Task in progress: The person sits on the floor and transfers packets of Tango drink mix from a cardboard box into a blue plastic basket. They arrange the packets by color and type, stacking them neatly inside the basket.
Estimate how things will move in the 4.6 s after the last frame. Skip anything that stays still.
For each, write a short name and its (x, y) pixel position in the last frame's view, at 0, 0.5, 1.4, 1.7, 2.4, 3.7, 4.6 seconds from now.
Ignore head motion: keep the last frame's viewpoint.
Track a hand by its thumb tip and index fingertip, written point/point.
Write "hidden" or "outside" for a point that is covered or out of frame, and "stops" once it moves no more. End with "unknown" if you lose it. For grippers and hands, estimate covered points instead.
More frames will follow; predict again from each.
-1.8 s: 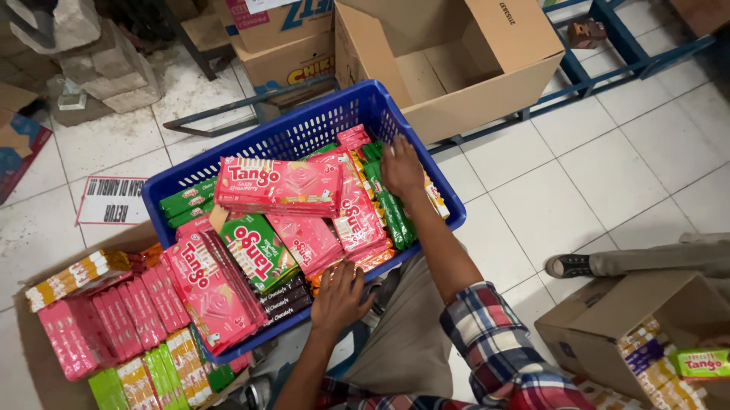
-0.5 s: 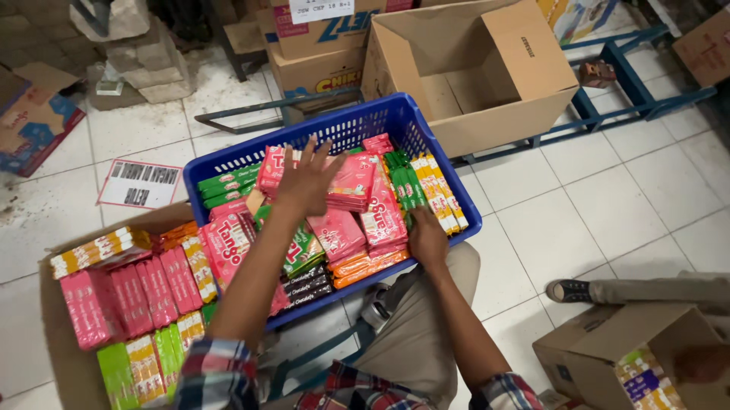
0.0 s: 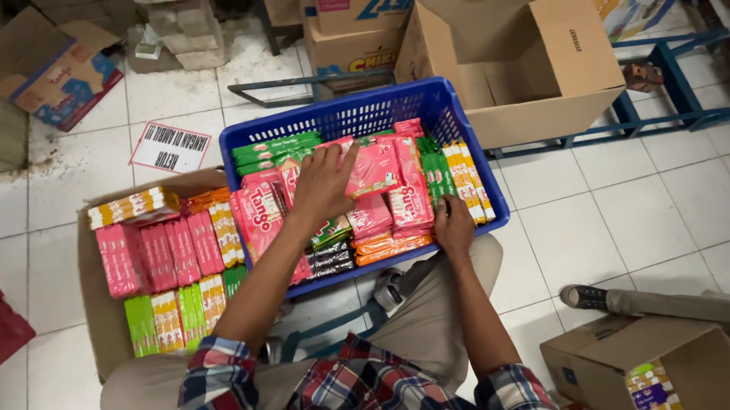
pink Tango packet stack: (342, 174) (327, 186) (326, 193) (326, 193) (326, 193) (326, 193) (454, 145)
pink Tango packet stack: (411, 194) (411, 194) (437, 175) (433, 161) (373, 118) (363, 128) (363, 128)
left hand: (351, 203)/(357, 144) (343, 215)/(344, 174) (395, 265)/(395, 257) (402, 260)/(400, 249) (399, 260)/(407, 244) (393, 232)/(388, 207) (424, 208)/(412, 151)
right hand: (442, 200)/(443, 195) (434, 196)/(443, 186) (438, 167)/(445, 155) (414, 163)/(449, 130) (367, 141)/(348, 118) (396, 223)/(387, 203) (455, 159)/(500, 107)

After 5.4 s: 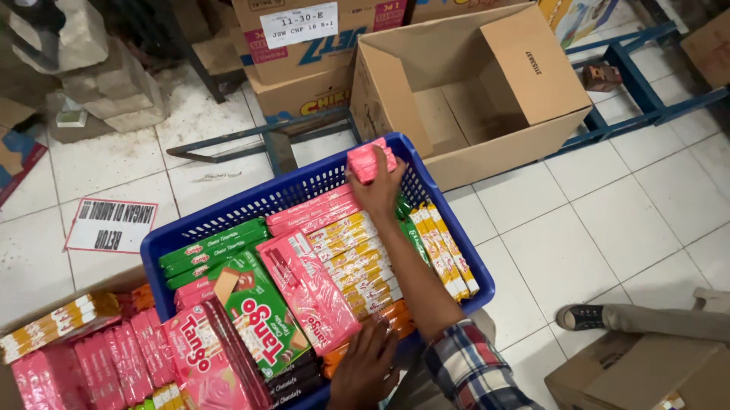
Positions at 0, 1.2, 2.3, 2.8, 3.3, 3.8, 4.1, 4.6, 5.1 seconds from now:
pink Tango packet stack: (308, 290) (308, 290) (378, 322) (425, 233) (390, 187) stops
left hand: (399, 369)/(396, 333) (357, 331)/(331, 307) (393, 349)/(358, 279) (405, 339)/(383, 300) (396, 361)/(378, 323) (397, 357)/(378, 321) (398, 359)/(378, 324) (315, 395)/(306, 393) (240, 374)/(181, 356)
right hand: (348, 173)/(374, 148) (385, 309)/(387, 288) (407, 295)/(404, 257) (424, 227)/(477, 188) (375, 197)/(405, 178) (369, 205)/(388, 172) (365, 217)/(390, 177) (374, 266)/(386, 233) (333, 342)/(335, 317)

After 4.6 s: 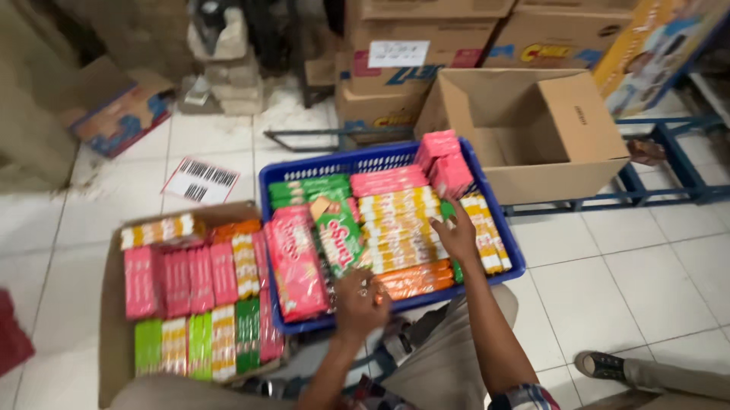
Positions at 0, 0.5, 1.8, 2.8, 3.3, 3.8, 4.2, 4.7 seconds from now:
pink Tango packet stack: (297, 264) (293, 260) (520, 139) (471, 157) (467, 164) (475, 170) stops
green Tango packet stack: (336, 233) (336, 233) (336, 233) (336, 233) (336, 233) (336, 233) (334, 226) (337, 252)
left hand: (378, 286)/(373, 281) (318, 269)/(281, 242) (433, 283)/(423, 264) (435, 282)/(424, 264) (434, 283)/(421, 269) (394, 253)/(378, 238) (364, 242)/(324, 212) (354, 265)/(326, 238)
right hand: (431, 222)/(446, 199) (390, 268)/(395, 249) (511, 145)/(555, 136) (454, 154)/(464, 137) (449, 168)/(462, 148) (401, 267)/(411, 246) (386, 284)/(390, 270) (367, 248)/(371, 236)

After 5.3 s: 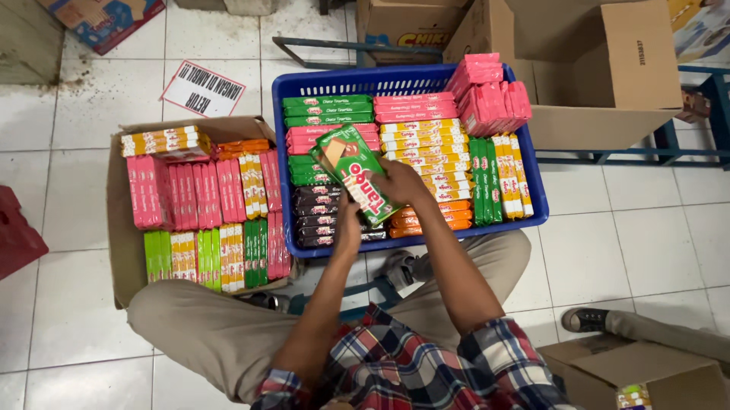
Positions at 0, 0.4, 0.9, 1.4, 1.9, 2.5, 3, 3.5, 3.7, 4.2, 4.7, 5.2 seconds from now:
green Tango packet stack: (358, 175) (349, 171) (350, 168) (354, 173) (349, 182) (340, 225) stops
pink Tango packet stack: (149, 191) (149, 191) (149, 191) (149, 191) (149, 191) (149, 191) (149, 191) (149, 191) (156, 185) (152, 197) (234, 191) (305, 149)
left hand: (363, 203)/(347, 183) (313, 235)/(300, 213) (312, 237)/(304, 216) (312, 239)/(302, 217) (302, 240)/(284, 212) (296, 252)/(303, 250) (248, 247)/(241, 238) (171, 208)/(139, 200) (177, 201)/(136, 196) (153, 200)/(145, 208) (232, 235)/(213, 203) (279, 247)/(273, 231)
right hand: (365, 180)/(370, 171) (352, 204)/(349, 148) (359, 202)/(343, 143) (355, 195)/(352, 147) (345, 203)/(323, 168) (338, 254)/(307, 222) (286, 310)/(276, 294) (282, 275)/(277, 258) (295, 277)/(293, 264) (260, 291)/(260, 274) (254, 218)/(279, 147) (320, 189)/(311, 129)

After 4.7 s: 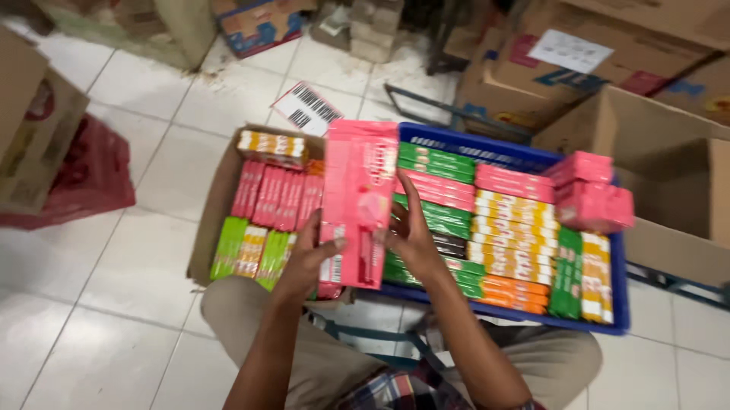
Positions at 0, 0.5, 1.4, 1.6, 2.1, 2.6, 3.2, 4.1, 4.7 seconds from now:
pink Tango packet stack: (358, 203) (427, 185) (433, 235) (434, 234) (437, 225) stops
yellow and white Tango packet stack: (273, 146) (273, 146) (273, 146) (273, 146) (273, 146) (273, 142) (277, 142) (425, 147) (432, 194)
left hand: (351, 242)/(333, 207) (366, 264)/(361, 247) (372, 280)/(365, 262) (368, 277)/(366, 262) (318, 213)/(320, 203) (285, 149)/(290, 137) (287, 148)/(291, 134) (418, 187)/(397, 137) (330, 275)/(326, 262)
right hand: (374, 233)/(407, 177) (430, 225)/(439, 170) (406, 276)/(406, 225) (406, 276)/(406, 224) (397, 256)/(402, 216) (374, 225)/(382, 197) (357, 221)/(381, 205) (442, 189)/(451, 127) (437, 212)/(436, 180)

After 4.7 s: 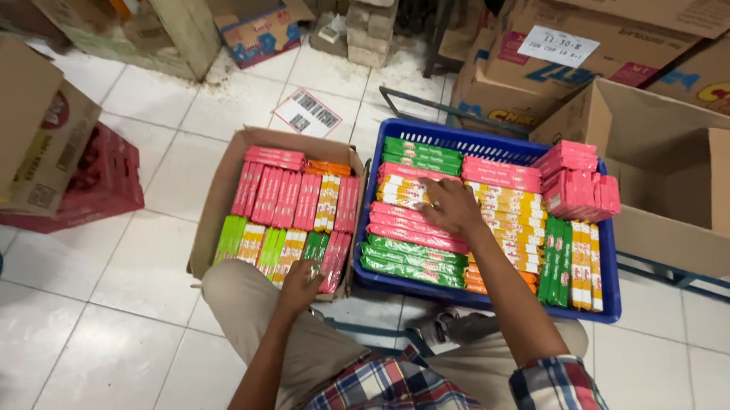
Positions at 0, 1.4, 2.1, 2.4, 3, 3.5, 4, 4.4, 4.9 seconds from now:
pink Tango packet stack: (334, 262) (334, 262) (334, 262) (334, 257) (340, 260) (322, 255) (301, 239) (428, 159) (429, 170)
left hand: (321, 275)/(317, 263) (326, 292)/(316, 285) (317, 283)/(318, 283) (318, 279)/(317, 279) (349, 276)/(343, 245) (332, 274)/(322, 243) (305, 256)/(301, 195) (332, 234)/(334, 216) (375, 282)/(352, 254)
right hand: (420, 211)/(420, 180) (368, 329)/(366, 321) (364, 328)/(364, 320) (360, 329)/(359, 322) (360, 330)/(359, 322) (358, 327)/(356, 316) (300, 284)/(327, 222) (431, 206)/(441, 122) (444, 175)/(421, 154)

